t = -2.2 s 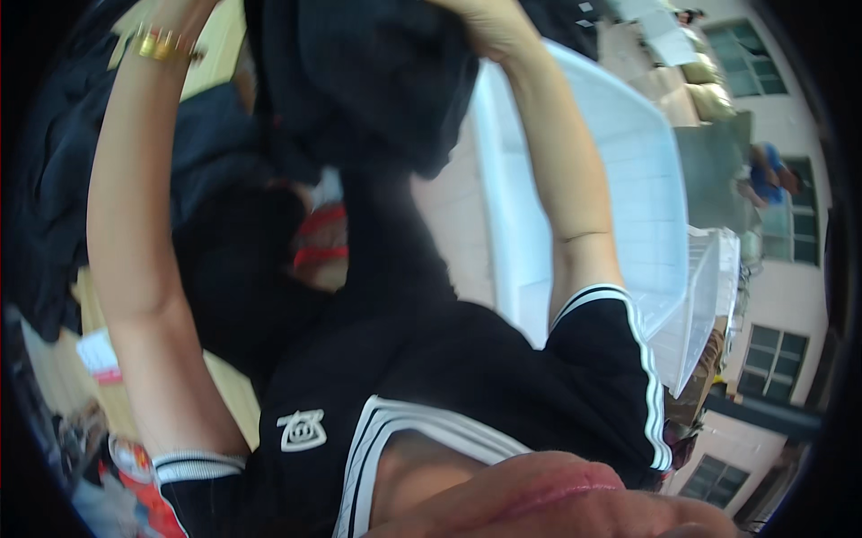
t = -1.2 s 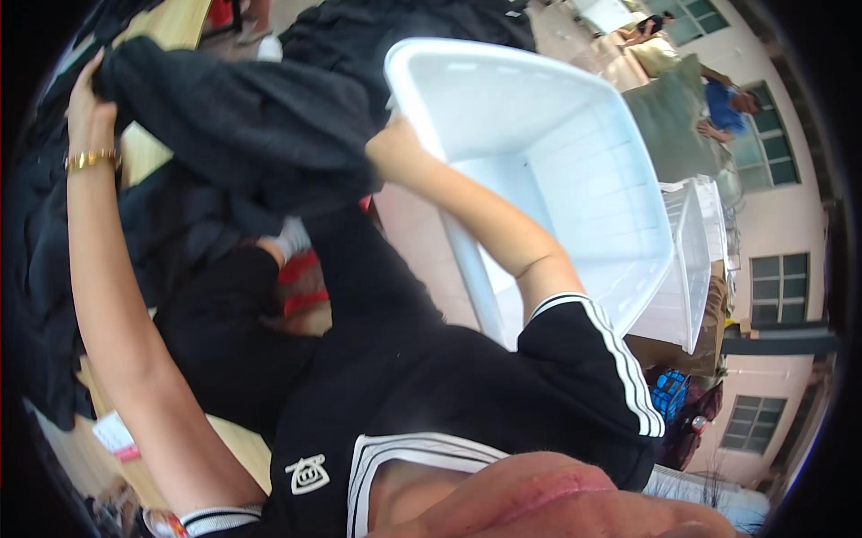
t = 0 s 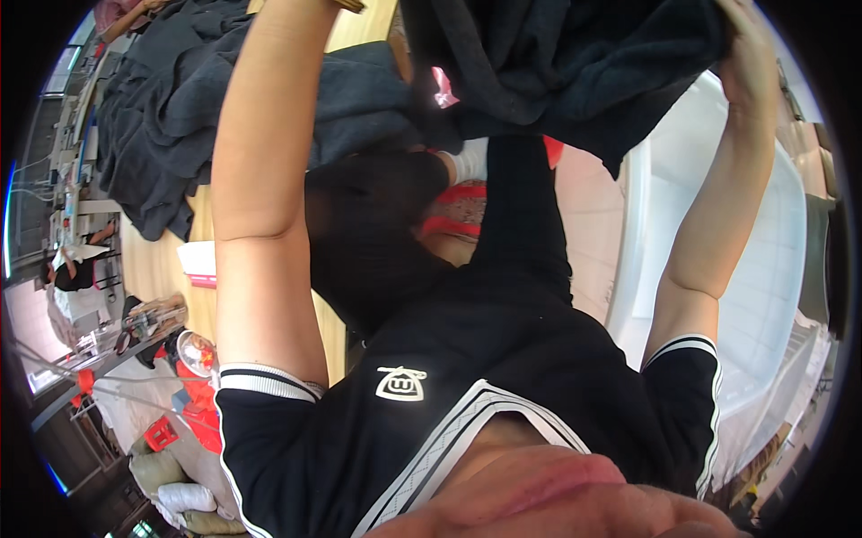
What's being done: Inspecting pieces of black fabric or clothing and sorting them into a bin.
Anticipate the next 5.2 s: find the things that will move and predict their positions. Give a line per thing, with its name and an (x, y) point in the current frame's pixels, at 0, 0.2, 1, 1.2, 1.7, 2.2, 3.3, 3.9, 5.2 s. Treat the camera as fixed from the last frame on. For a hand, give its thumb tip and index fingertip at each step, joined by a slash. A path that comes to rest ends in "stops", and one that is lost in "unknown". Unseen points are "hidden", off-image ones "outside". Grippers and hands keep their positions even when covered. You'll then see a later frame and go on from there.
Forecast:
dark gray knit garment: (552, 67) (477, 72) (483, 86) (498, 88) (498, 99) (502, 110) (499, 107) stops
left hand: outside outside (482, 25)/(492, 26) (487, 33)/(494, 30) (448, 47)/(453, 31) (480, 67)/(488, 48) (483, 52)/(487, 39) (481, 53)/(477, 48) (486, 64)/(492, 54)

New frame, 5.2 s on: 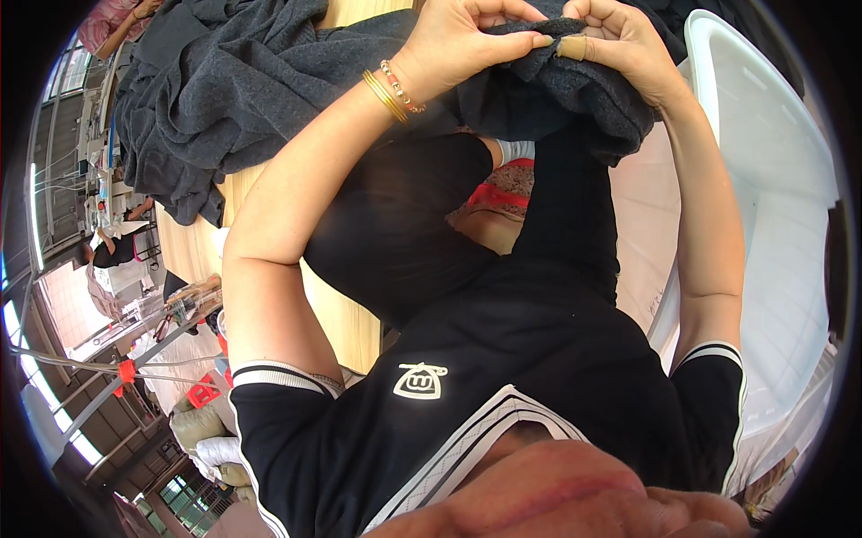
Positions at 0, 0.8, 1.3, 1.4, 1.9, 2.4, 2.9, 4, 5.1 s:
dark gray knit garment: (545, 91) (550, 91) (543, 90) (542, 84) (549, 68) (558, 69) (561, 49) (548, 71) (550, 86)
left hand: (533, 41)/(540, 29) (534, 40)/(540, 27) (526, 19)/(527, 15) (519, 8)/(517, 5) (473, 5)/(476, 5) (467, 27)/(457, 28) outside (553, 4)/(560, 11) (552, 27)/(540, 1)
right hand: (561, 45)/(562, 25) (559, 44)/(563, 27) (551, 37)/(553, 26) (553, 23)/(551, 11) (614, 48)/(597, 15) (631, 15)/(625, 27) (648, 19)/(646, 7) (575, 27)/(568, 8) (568, 29)/(561, 13)

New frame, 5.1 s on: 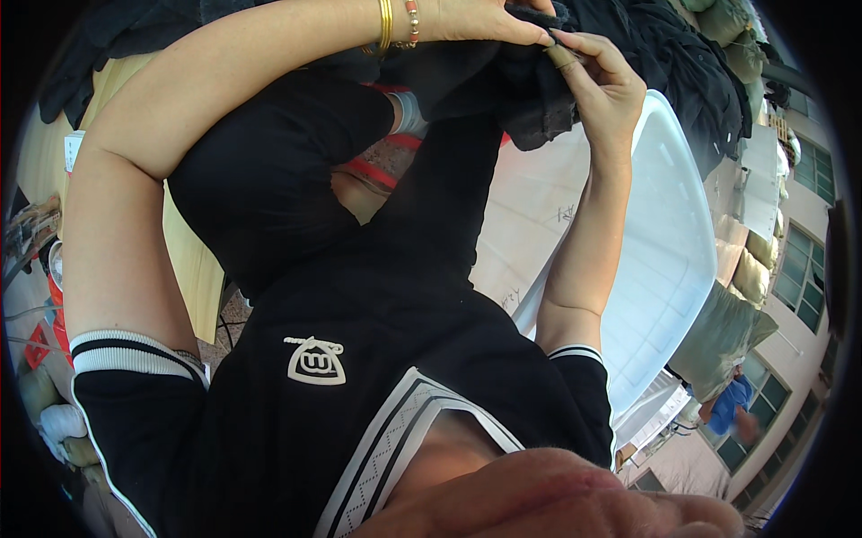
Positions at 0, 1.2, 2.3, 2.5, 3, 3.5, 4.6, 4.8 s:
dark gray knit garment: (498, 81) (496, 99) (493, 82) (494, 81) (479, 81) (474, 80) (479, 86) (477, 77)
left hand: (540, 39)/(540, 14) (523, 36)/(534, 25) (513, 35)/(519, 30) (516, 32)/(524, 28) (518, 47)/(525, 31) (507, 32)/(515, 21) (502, 30)/(502, 25) (504, 27)/(501, 20)
right hand: (551, 47)/(556, 33) (535, 56)/(550, 44) (530, 52)/(549, 45) (532, 48)/(551, 43) (525, 53)/(534, 44) (511, 43)/(520, 37) stops

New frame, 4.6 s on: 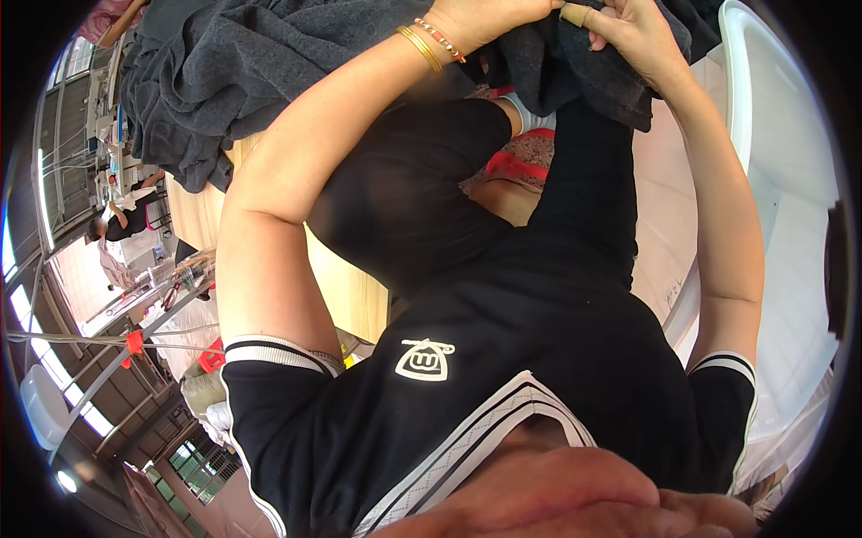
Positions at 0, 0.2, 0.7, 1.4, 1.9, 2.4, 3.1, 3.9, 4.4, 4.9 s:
dark gray knit garment: (566, 65) (560, 56) (571, 43) (570, 43) (604, 35) outside outside (552, 42) (562, 45) (558, 50)
left hand: (549, 0)/outside outside outside outside outside outside outside (594, 11)/outside (589, 7)/outside (568, 5)/outside
right hand: (567, 14)/(578, 8) (564, 6)/(576, 4) outside (613, 55)/(637, 47) unknown

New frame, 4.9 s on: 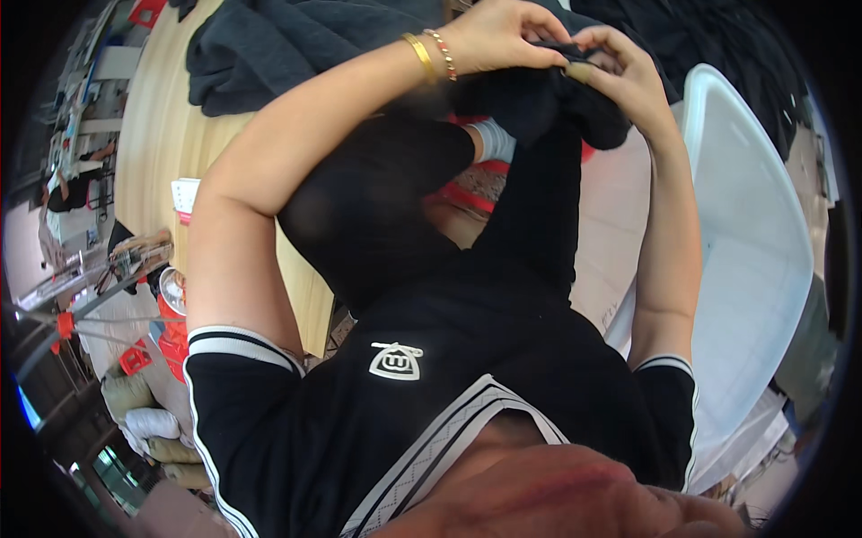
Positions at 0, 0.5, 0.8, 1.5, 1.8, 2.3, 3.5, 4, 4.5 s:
dark gray knit garment: (539, 94) (553, 102) (552, 102) (554, 106) (554, 108) (553, 106) (539, 69) (546, 78) (535, 78)
left hand: (560, 57)/(551, 49) (554, 61)/(552, 50) (560, 54)/(562, 43) (564, 68)/(554, 57) (561, 68)/(549, 59) (562, 60)/(550, 53) (471, 5)/(467, 10) outside (574, 10)/(572, 24)
right hand: (572, 66)/(567, 43) (574, 71)/(583, 58) (579, 67)/(588, 54) (579, 78)/(585, 62) (576, 77)/(583, 61) (576, 71)/(585, 58) (606, 90)/(621, 96) (608, 117)/(617, 111) (589, 59)/(579, 45)

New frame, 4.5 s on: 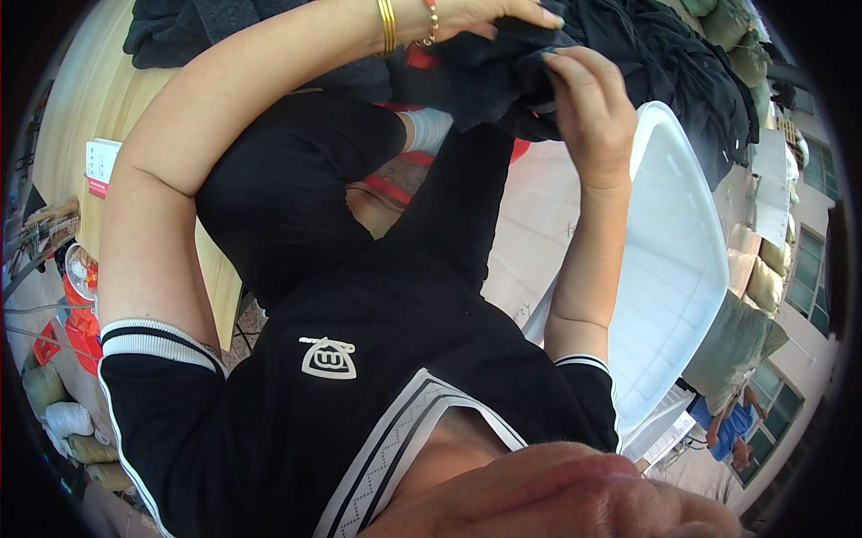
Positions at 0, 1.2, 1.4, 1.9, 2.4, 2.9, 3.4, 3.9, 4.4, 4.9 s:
dark gray knit garment: (492, 74) (499, 95) (500, 98) (502, 102) (491, 101) (499, 96) (494, 100) (479, 126) stops
left hand: (554, 19)/(546, 31) (531, 59)/(538, 35) (528, 68)/(536, 48) (532, 74)/(537, 61) (522, 78)/(526, 65) (532, 67)/(528, 59) (528, 43)/(528, 37) (520, 46)/(523, 38) (527, 42)/(529, 36) (529, 41)/(523, 33)
right hand: (555, 67)/(552, 53) (545, 70)/(554, 34) (539, 79)/(544, 45) (542, 80)/(549, 63) (535, 82)/(544, 64) (549, 76)/(551, 57) (542, 55)/(551, 49) (533, 60)/(537, 47) (539, 55)/(543, 47) (544, 51)/(548, 48)

